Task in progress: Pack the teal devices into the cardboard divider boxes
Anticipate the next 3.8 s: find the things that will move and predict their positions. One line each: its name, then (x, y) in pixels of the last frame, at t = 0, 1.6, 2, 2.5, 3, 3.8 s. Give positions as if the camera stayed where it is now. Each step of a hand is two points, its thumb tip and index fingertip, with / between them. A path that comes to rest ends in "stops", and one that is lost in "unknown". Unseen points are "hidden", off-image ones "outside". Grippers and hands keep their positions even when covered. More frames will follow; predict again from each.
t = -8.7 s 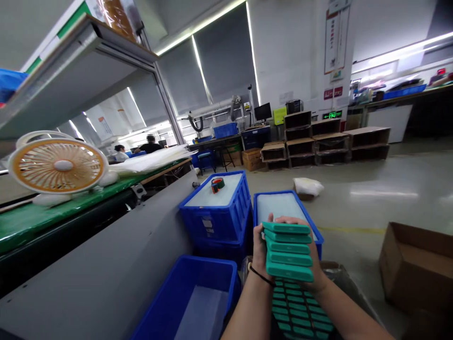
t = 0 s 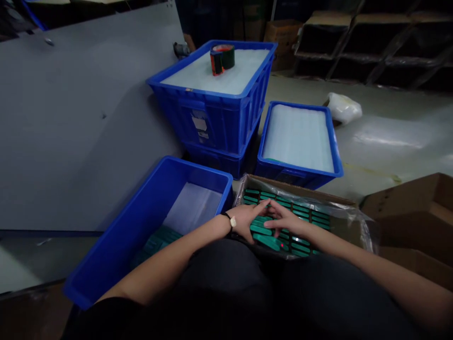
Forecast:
stack of teal devices: (263, 232) (262, 232) (253, 227) (250, 226) (252, 223) hidden
left hand: (254, 242)/(270, 199) (244, 231)/(266, 211) (242, 226)/(258, 219) (249, 224)/(256, 219) (249, 224)/(255, 219) (258, 195)/(262, 190)
right hand: (263, 227)/(261, 205) (263, 235)/(272, 242) (265, 234)/(259, 233) (267, 242)/(258, 237) (275, 224)/(266, 217) (309, 221)/(299, 216)

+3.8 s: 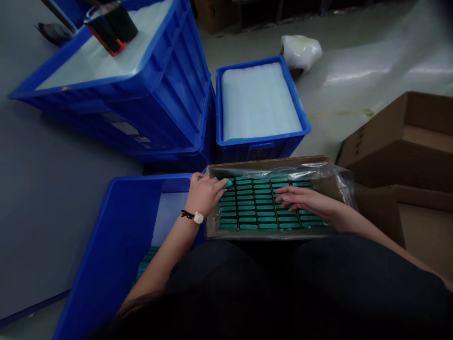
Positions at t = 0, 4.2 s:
right hand: (284, 197)/(276, 193) (370, 238)/(373, 248)

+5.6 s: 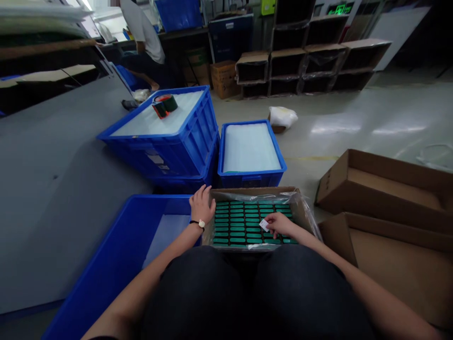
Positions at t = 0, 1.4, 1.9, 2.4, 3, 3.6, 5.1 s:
small white packet: (264, 225) (255, 222) stops
left hand: (213, 200)/(211, 187) (212, 196)/(210, 189) (216, 191)/(211, 184) (212, 198)/(209, 191) (234, 221)/(241, 220) (216, 242)/(227, 231) (237, 246)/(246, 223)
right hand: (266, 227)/(263, 225) (294, 192)/(298, 183) (287, 191)/(288, 179) (261, 190)/(259, 184) (244, 189)/(245, 185) (251, 214)/(243, 213) (259, 235)/(254, 232)

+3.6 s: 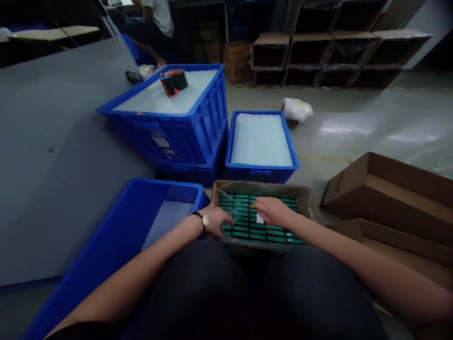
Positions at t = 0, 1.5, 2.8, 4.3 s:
left hand: (220, 235)/(231, 225) (239, 240)/(250, 217) (237, 230)/(240, 227) (238, 203)/(235, 202)
right hand: (259, 210)/(250, 208) (264, 231)/(259, 229) (271, 221)/(279, 226) (286, 208)/(285, 204)

